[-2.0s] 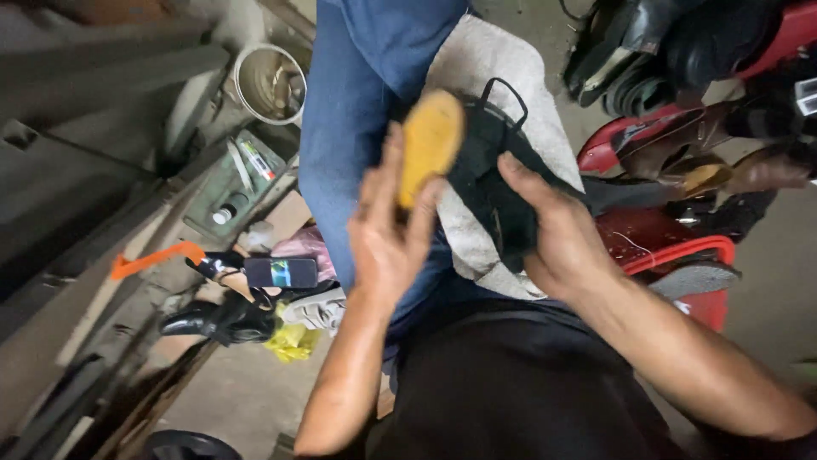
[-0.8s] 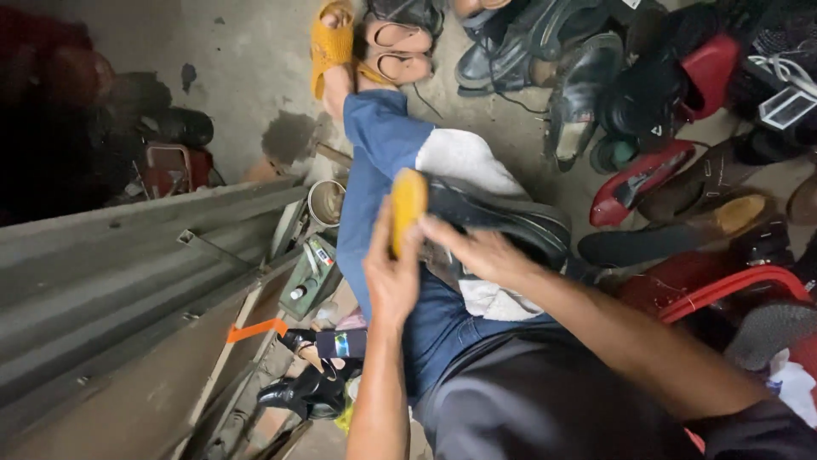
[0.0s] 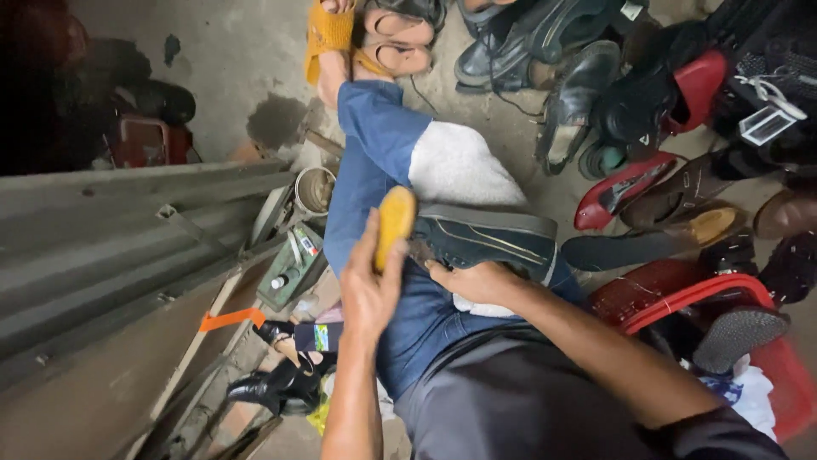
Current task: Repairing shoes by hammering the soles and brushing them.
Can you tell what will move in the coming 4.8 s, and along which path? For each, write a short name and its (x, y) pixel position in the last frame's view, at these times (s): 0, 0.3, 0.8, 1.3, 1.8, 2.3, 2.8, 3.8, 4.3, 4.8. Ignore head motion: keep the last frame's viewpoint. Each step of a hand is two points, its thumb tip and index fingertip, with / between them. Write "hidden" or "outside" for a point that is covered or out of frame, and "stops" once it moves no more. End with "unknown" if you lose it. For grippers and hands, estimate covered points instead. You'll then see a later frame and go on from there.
yellow wooden shoe brush: (394, 226) (392, 228) (386, 202) (428, 214) (399, 200) (428, 213) (432, 206) (417, 205) (413, 233) (388, 241)
black suede Puma sneaker: (485, 243) (481, 243) (477, 218) (419, 199) (443, 192) (438, 184) (457, 190) (452, 200) (482, 229) (474, 218)
left hand: (402, 242)/(377, 208) (403, 244)/(379, 218) (401, 228)/(369, 200) (437, 243)/(413, 206) (413, 219)/(382, 193) (443, 235)/(416, 199) (438, 226)/(417, 196) (424, 222)/(403, 197) (424, 252)/(397, 214) (399, 256)/(372, 224)
right hand: (431, 263)/(433, 250) (424, 266)/(434, 255) (455, 204)/(441, 200) (439, 154)/(398, 179) (454, 133)/(419, 160) (456, 132)/(411, 161) (475, 130)/(422, 159) (450, 137)/(439, 149) (439, 259)/(427, 240) (446, 264)/(466, 267)

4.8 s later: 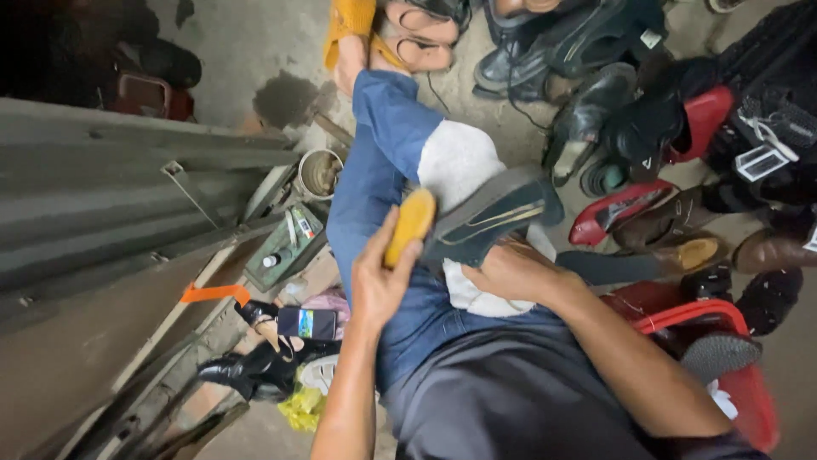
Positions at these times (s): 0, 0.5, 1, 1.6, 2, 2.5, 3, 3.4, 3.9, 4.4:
yellow wooden shoe brush: (410, 227) (453, 244) (447, 243) (473, 244) (460, 218) (450, 202) (451, 208) (458, 212) (446, 200) (391, 213)
black suede Puma sneaker: (492, 217) (463, 170) (484, 229) (506, 250) (502, 249) (494, 248) (493, 248) (490, 251) (487, 247) (462, 195)
left hand: (419, 245)/(396, 208) (460, 267)/(441, 223) (456, 265)/(438, 223) (472, 271)/(458, 227) (463, 243)/(441, 197) (456, 225)/(433, 184) (457, 230)/(435, 195) (461, 236)/(439, 193) (453, 221)/(426, 184) (405, 248)/(362, 198)
right hand: (459, 260)/(476, 266) (493, 179)/(470, 165) (466, 185)/(481, 170) (501, 195)/(494, 190) (519, 170)/(494, 192) (513, 175)/(492, 188) (505, 178)/(490, 189) (504, 176)/(484, 188) (493, 186)/(477, 193) (469, 237)/(448, 195)

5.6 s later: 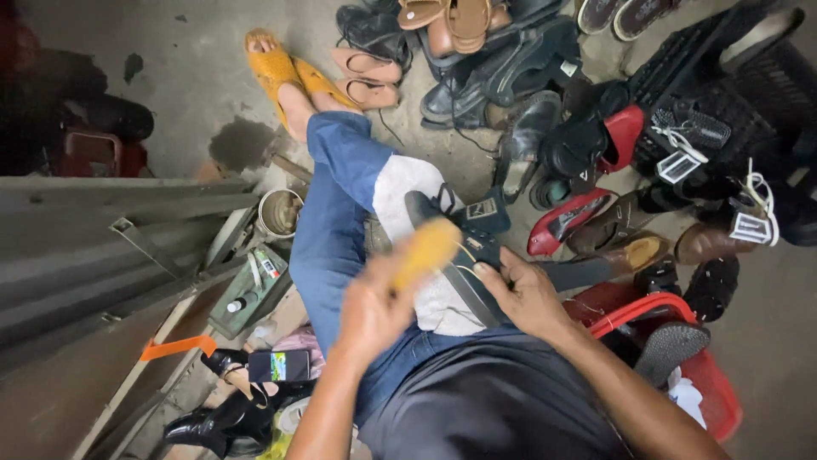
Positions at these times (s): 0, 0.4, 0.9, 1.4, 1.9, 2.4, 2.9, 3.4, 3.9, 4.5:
yellow wooden shoe brush: (424, 254) (384, 236) (395, 256) (410, 284) (397, 261) (389, 249) (391, 232) (391, 239) (387, 234) (400, 251)
black suede Puma sneaker: (467, 258) (446, 255) (443, 249) (439, 241) (439, 248) (438, 251) (444, 248) (445, 248) (443, 247) (456, 244)
left hand: (428, 275)/(412, 246) (392, 255)/(369, 218) (398, 285)/(384, 247) (412, 313)/(401, 264) (401, 290)/(385, 246) (393, 275)/(370, 237) (399, 252)/(379, 211) (398, 261)/(380, 221) (395, 253)/(375, 218) (411, 269)/(396, 232)
right hand: (479, 270)/(483, 262) (464, 293)/(476, 276) (454, 291)/(470, 275) (451, 296)/(471, 283) (448, 295)/(464, 280) (451, 296)/(468, 284) (453, 290)/(475, 283) (456, 288)/(475, 284) (452, 287)/(475, 285) (468, 282)/(472, 275)

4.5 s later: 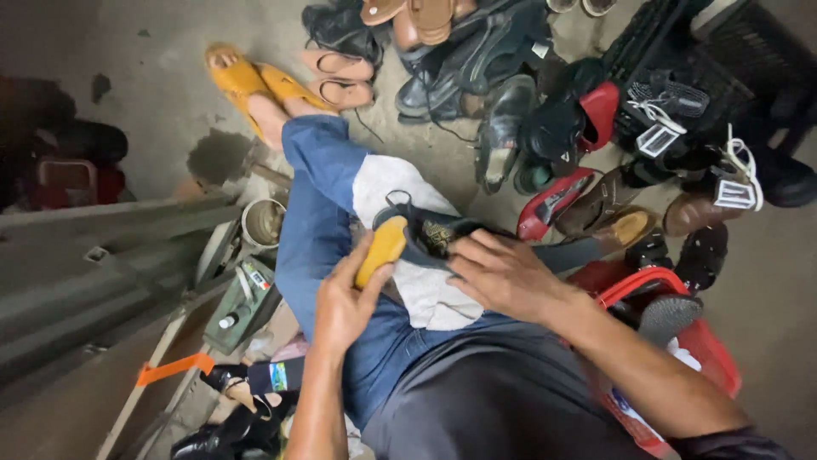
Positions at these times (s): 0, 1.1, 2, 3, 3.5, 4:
yellow wooden shoe brush: (382, 250) (397, 238) (421, 252) (402, 249) (411, 253) (399, 236)
left hand: (394, 268)/(375, 232) (405, 256)/(386, 221) (423, 279)/(406, 242) (414, 269)/(395, 236) (421, 275)/(401, 238) (410, 258)/(388, 226)
right hand: (452, 277)/(455, 269) (463, 175)/(436, 200) (479, 190)/(444, 220) (458, 190)/(434, 215) (458, 189)/(440, 218) (449, 188)/(429, 218)

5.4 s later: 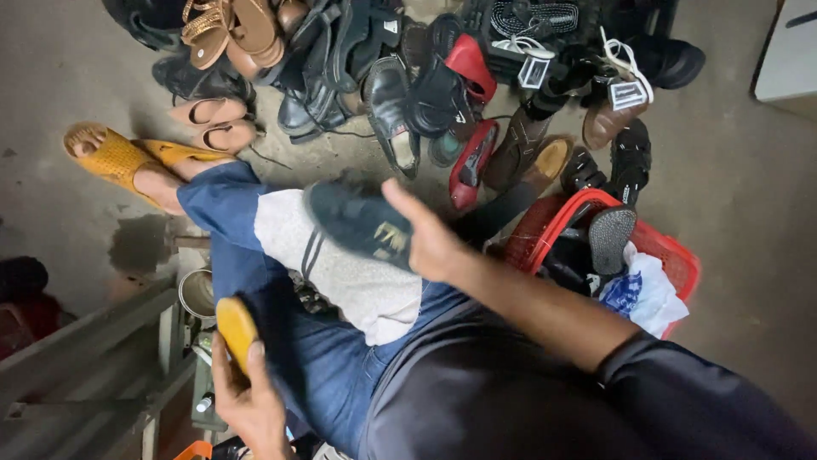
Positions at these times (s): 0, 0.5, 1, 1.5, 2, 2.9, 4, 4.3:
yellow wooden shoe brush: (237, 333) (259, 348) (263, 346) (264, 340) (265, 340) (267, 323) (298, 277) (320, 282)
black suede Puma sneaker: (364, 224) (479, 188) (500, 193) (476, 209) stops
red flat shoe: (471, 66) (471, 66) (471, 66) (471, 66) (449, 82) (339, 170) (297, 259) (303, 239)
left hand: (257, 351)/(220, 339) (268, 367)/(251, 353) (273, 363)/(257, 349) (274, 359)/(258, 347) (275, 356)/(258, 343) (276, 340)/(263, 328) (323, 292)/(291, 270) (324, 299)/(308, 281)
right hand: (393, 183)/(356, 212) (493, 191)/(503, 183) (516, 206)/(540, 207) (463, 120)/(480, 87) (477, 98)/(463, 60) (440, 166)/(446, 147) (378, 290)/(382, 279) (386, 288)/(376, 271)

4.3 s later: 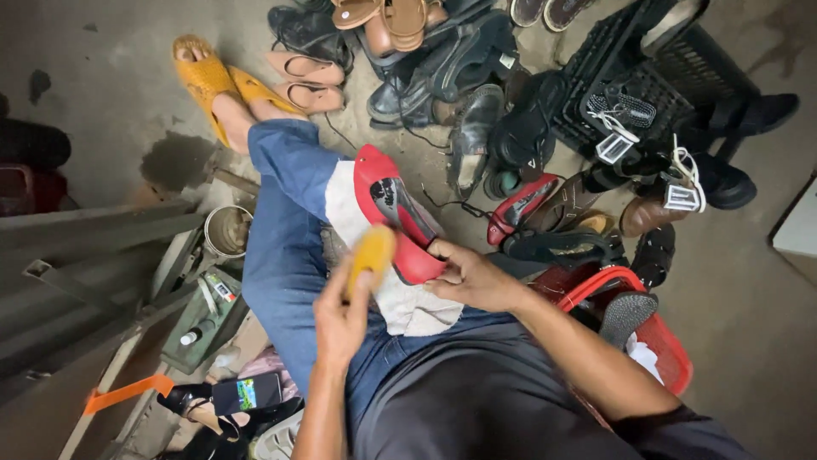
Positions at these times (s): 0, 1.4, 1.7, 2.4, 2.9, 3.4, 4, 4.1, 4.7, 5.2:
yellow wooden shoe brush: (370, 261) (354, 240) (349, 227) (352, 221) (376, 228) (346, 235) (339, 232) (373, 250) (393, 263) (380, 253)
red flat shoe: (397, 215) (406, 239) (412, 244) (419, 242) (416, 243) (408, 254) stops
left hand: (371, 278)/(358, 255) (365, 256)/(339, 228) (365, 245)/(340, 216) (363, 236)/(339, 208) (388, 247)/(362, 213) (357, 250)/(332, 221) (350, 249)/(321, 221) (382, 270)/(357, 237) (397, 288)/(379, 249) (386, 275)/(371, 239)
right hand: (428, 288)/(423, 268) (442, 289)/(462, 282) (447, 291)/(469, 289) (448, 281)/(459, 233) (439, 284)/(438, 240) (450, 284)/(424, 245) (451, 275)/(425, 237) (453, 278)/(423, 241) (455, 285)/(430, 240) (451, 271)/(446, 217)

